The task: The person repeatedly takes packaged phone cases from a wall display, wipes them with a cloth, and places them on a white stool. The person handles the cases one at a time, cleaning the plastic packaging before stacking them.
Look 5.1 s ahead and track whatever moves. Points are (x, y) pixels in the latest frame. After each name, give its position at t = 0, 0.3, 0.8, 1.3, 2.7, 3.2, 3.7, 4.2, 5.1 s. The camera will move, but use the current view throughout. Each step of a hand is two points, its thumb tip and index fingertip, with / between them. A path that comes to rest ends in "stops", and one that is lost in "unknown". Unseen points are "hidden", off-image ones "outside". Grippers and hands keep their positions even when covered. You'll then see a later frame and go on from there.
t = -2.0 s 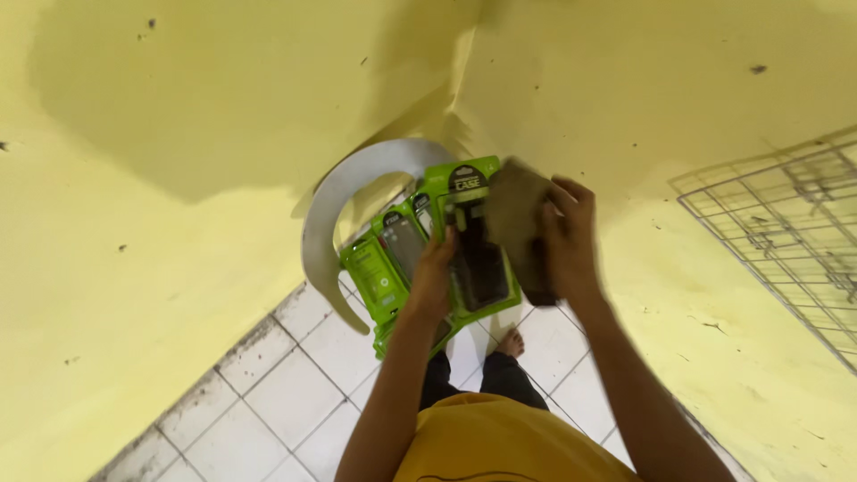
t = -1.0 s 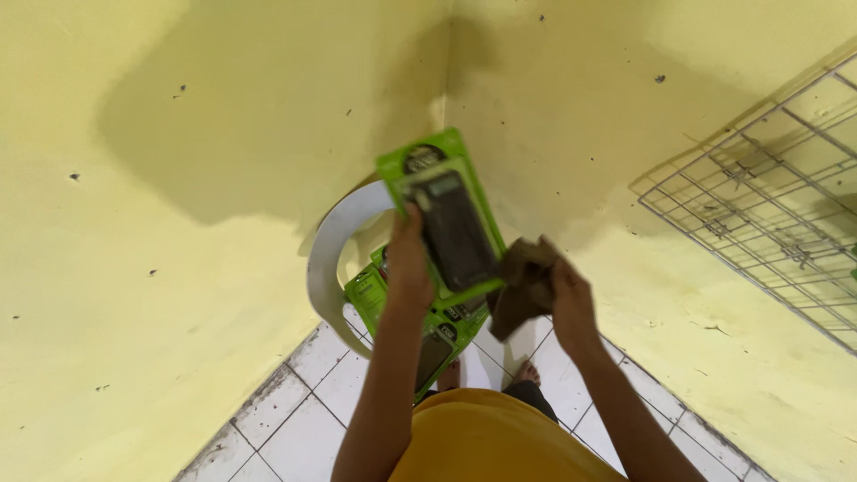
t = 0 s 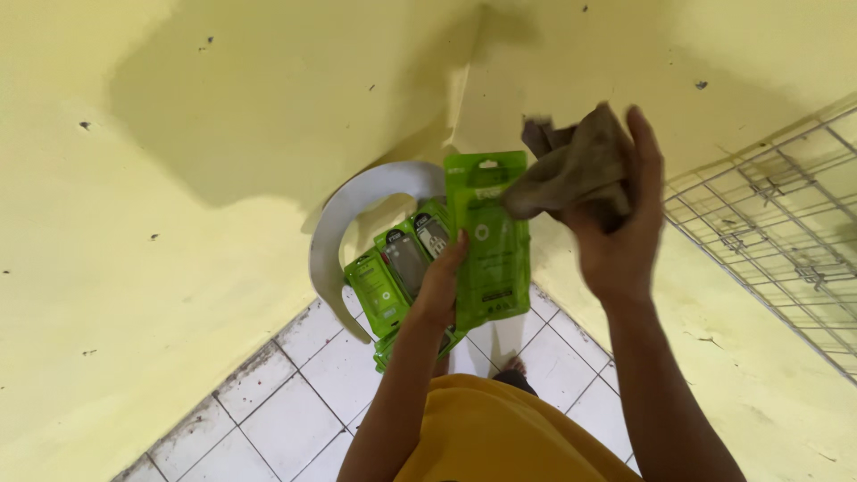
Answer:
brown cleaning cloth: (576, 167) (446, 216) (520, 172) (448, 240) (446, 216) (430, 252) stops
black phone case in green packaging: (487, 238) (447, 247) (443, 226) (417, 224) (352, 256) (388, 288) (691, 306) outside outside
left hand: (459, 234)/(489, 229) (429, 231)/(467, 224) (409, 220)/(455, 220) (373, 216)/(412, 207) (335, 261)/(325, 250) (373, 286)/(370, 277) (673, 291)/(674, 275) outside outside
right hand: (561, 205)/(620, 137) (462, 249)/(439, 209) (520, 206)/(523, 166) (429, 320)/(405, 280) (446, 246)/(449, 241) (439, 273)/(435, 278) (703, 327)/(695, 310) outside outside

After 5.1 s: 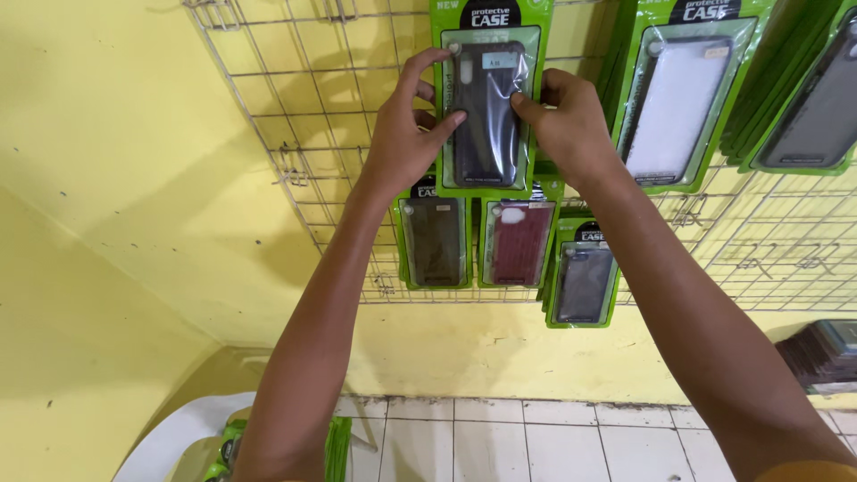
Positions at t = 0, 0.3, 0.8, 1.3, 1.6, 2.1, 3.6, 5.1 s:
brown cleaning cloth: (242, 456) (242, 456) (242, 456) (242, 456) (242, 456) (254, 457) (214, 389) (269, 417)
black phone case in green packaging: (487, 91) (488, 87) (513, 103) stops
gray phone case in green packaging with red sticker: outside outside outside outside outside outside (288, 464) (265, 440)
left hand: (463, 120)/(444, 52) (462, 130)/(446, 61) (311, 315)/(297, 291) outside outside outside (220, 474)/(251, 441) (233, 470)/(215, 444)
right hand: (513, 96)/(518, 101) (524, 109)/(544, 93) (367, 286)/(358, 260) (276, 431)/(264, 418) (276, 476)/(264, 456) (268, 467)/(276, 427) (217, 436)/(218, 410) (259, 439)/(249, 417)

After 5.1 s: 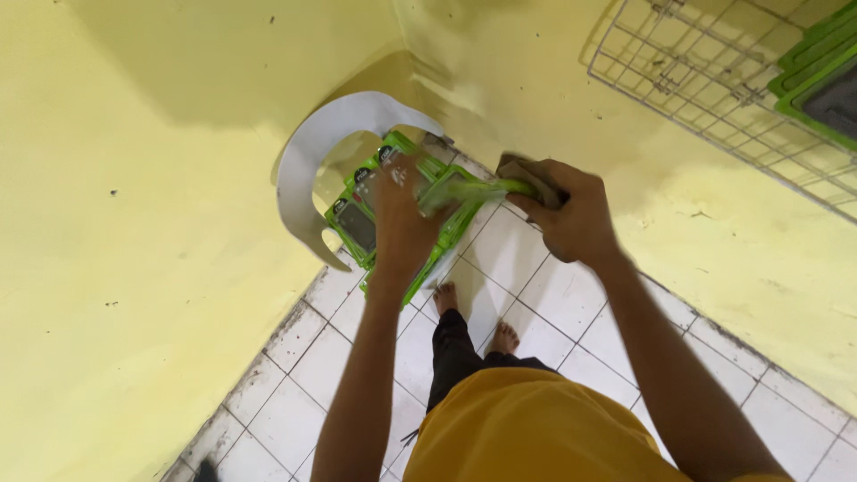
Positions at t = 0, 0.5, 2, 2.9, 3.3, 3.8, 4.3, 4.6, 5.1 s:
brown cleaning cloth: (529, 181) (556, 172) (417, 211) (411, 198) stops
gray phone case in green packaging with red sticker: (475, 194) (435, 184) (339, 219) (598, 216) outside outside outside outside hidden
left hand: (453, 203)/(434, 165) (415, 192)/(437, 183) (323, 229)/(334, 228) (569, 211)/(581, 194) outside outside outside outside (542, 128)/(537, 104)
right hand: (511, 195)/(512, 166) (551, 193)/(552, 159) (418, 188)/(433, 185) (605, 241)/(643, 212) outside outside outside outside (729, 128)/(744, 99)

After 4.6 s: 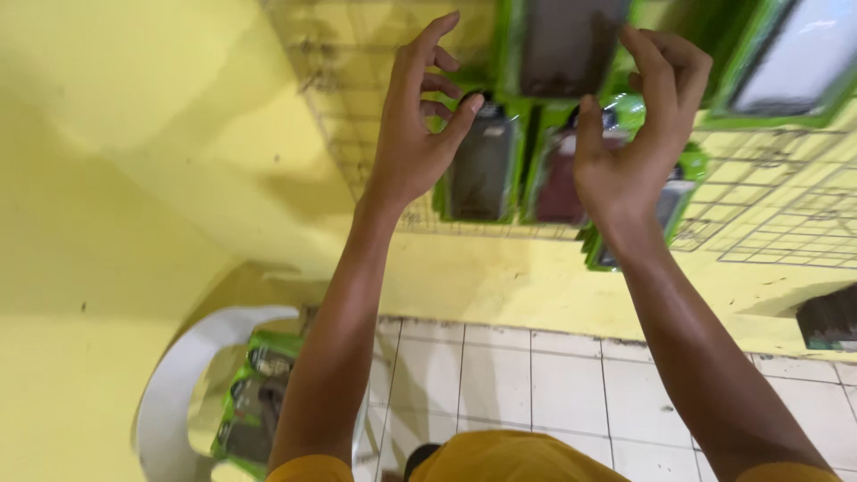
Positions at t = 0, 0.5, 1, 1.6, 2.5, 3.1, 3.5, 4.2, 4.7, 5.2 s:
brown cleaning cloth: (272, 399) (272, 399) (272, 399) (258, 401) (223, 371) (113, 419) (242, 390) (168, 352) (125, 430) (117, 434)
blue-edged phone case in green packaging: outside outside outside (262, 438) (174, 442) (79, 425) (105, 389) (128, 430) (88, 421) (53, 425)
left hand: (478, 105)/(451, 27) (256, 334)/(244, 319) (304, 454)/(272, 443) (319, 463)/(291, 442) (260, 426)/(275, 401) (160, 386)/(197, 353) (164, 351)/(169, 334) (231, 382)/(247, 350) (176, 386)/(205, 357) (149, 398)/(183, 373)
right hand: (598, 101)/(622, 41) (339, 283)/(321, 269) (292, 416)/(267, 398) (276, 391)/(266, 391) (240, 400)/(236, 376) (186, 419)/(155, 400) (291, 347)/(276, 336) (236, 326)/(217, 292) (209, 434)/(160, 418) (207, 409)/(144, 398)

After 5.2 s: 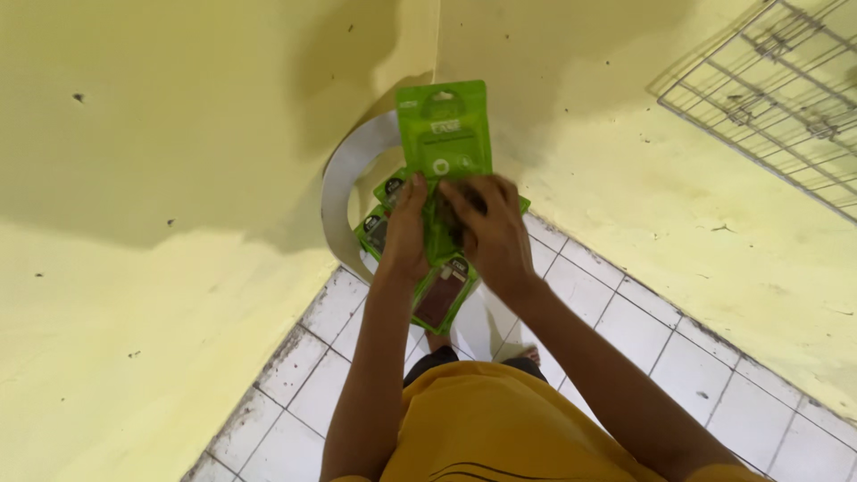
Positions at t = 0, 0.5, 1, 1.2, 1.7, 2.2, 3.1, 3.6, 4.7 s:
brown cleaning cloth: (466, 208) (440, 237) (433, 227) (415, 221) (421, 226) stops
blue-edged phone case in green packaging: (449, 167) (428, 225) (376, 287) (388, 278) (589, 235) outside outside outside hidden
left hand: (417, 179)/(443, 172) (422, 238)/(409, 209) (381, 288)/(369, 286) (390, 276)/(382, 275) (584, 236)/(577, 217) outside outside outside (451, 221)/(437, 208)
right hand: (475, 223)/(447, 181) (450, 216)/(438, 227) (446, 218)/(445, 230) (454, 224)/(458, 228) (599, 262)/(599, 248) outside outside outside (529, 217)/(528, 189)

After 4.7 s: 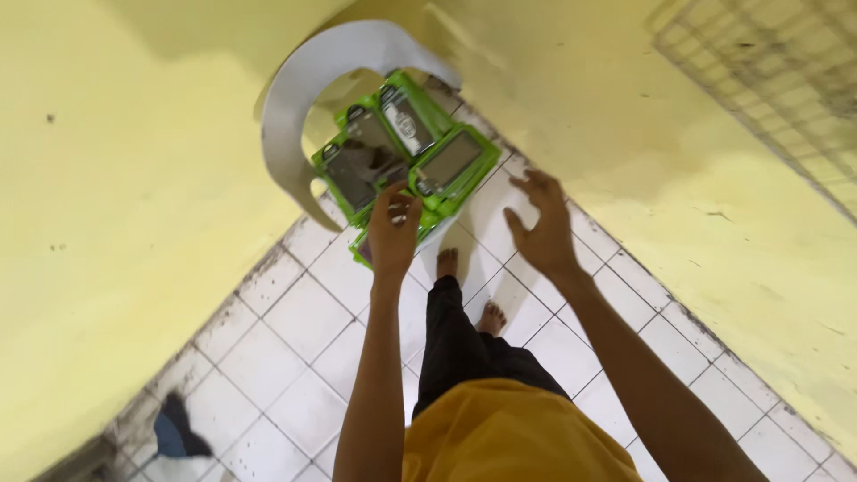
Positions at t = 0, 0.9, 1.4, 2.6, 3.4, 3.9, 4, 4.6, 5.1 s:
brown cleaning cloth: (375, 161) (345, 156) (362, 128) (495, 171) (518, 117) (329, 176) (319, 199) (383, 180) hidden
maroon phone case in green packaging: (367, 248) (375, 225) (348, 209) (354, 160) (423, 161) (344, 152) (331, 170) (288, 211) (389, 196)
left hand: (419, 202)/(406, 184) (390, 253)/(367, 217) (360, 219)/(349, 198) (365, 142)/(365, 108) (431, 199)/(428, 141) (333, 169)/(356, 150) (316, 180)/(335, 160) (279, 238)/(289, 222) (365, 214)/(371, 201)
right hand: (507, 211)/(512, 178) (379, 173)/(368, 158) (418, 150)/(426, 138) (505, 205)/(508, 160) (537, 124)/(578, 105) (372, 243)/(336, 194) (366, 261)/(334, 219) (387, 183)/(400, 167) (449, 173)/(436, 174)

